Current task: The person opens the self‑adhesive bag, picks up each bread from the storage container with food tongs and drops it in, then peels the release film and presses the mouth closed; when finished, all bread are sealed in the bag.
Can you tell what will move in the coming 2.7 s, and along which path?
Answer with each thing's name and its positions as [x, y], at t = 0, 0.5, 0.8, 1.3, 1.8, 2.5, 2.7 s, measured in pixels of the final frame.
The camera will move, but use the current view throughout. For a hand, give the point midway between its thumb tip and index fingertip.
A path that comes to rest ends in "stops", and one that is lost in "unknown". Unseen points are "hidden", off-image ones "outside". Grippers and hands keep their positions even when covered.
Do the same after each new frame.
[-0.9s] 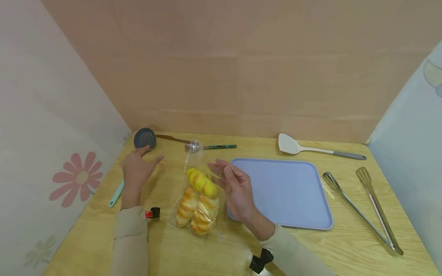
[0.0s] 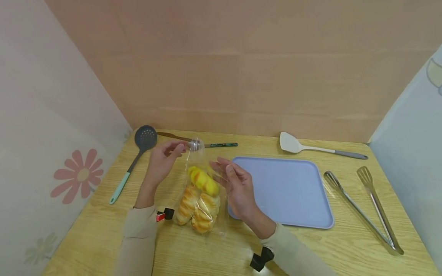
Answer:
left hand: [186, 147] [190, 154] [185, 155] [182, 152] [180, 155] [179, 162] [179, 163]
right hand: [226, 162] [227, 162] [234, 159] [239, 156] [237, 159] [237, 162] [238, 163]

